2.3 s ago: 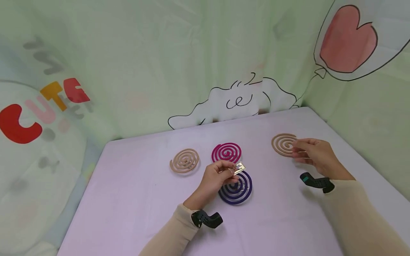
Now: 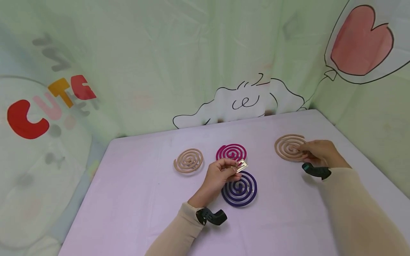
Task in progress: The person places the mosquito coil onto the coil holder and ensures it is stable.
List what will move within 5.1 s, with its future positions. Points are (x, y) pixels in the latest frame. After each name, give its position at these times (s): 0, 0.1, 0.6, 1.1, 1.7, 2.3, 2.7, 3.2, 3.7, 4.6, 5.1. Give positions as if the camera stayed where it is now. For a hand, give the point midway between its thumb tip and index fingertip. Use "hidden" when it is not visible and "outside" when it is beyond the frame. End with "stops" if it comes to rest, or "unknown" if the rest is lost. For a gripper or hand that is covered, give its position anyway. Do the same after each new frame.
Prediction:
beige mosquito coil: (291, 148) (291, 148) (287, 152) (277, 151) (267, 152) (259, 153) (254, 153) (249, 155) (244, 159) (240, 162) (239, 162)
right hand: (308, 149) (306, 148) (301, 148) (291, 145) (282, 147) (273, 148) (269, 148) (263, 150) (258, 152) (254, 155) (253, 156)

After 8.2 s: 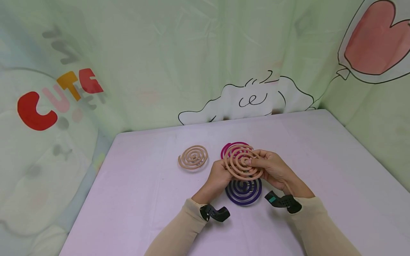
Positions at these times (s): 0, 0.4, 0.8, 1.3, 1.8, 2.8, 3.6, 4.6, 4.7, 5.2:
beige mosquito coil: (243, 162) (243, 162) (244, 162) (244, 162) (245, 161) (241, 163) (228, 169) (208, 176) (206, 177) (202, 181)
small metal coil holder: hidden hidden hidden hidden hidden (240, 167) (227, 174) (206, 182) (205, 183) (201, 186)
left hand: (251, 165) (251, 165) (251, 165) (249, 161) (242, 154) (245, 161) (232, 168) (211, 174) (209, 175) (205, 179)
right hand: (255, 158) (255, 158) (255, 158) (256, 157) (256, 157) (252, 158) (239, 164) (220, 171) (219, 171) (215, 176)

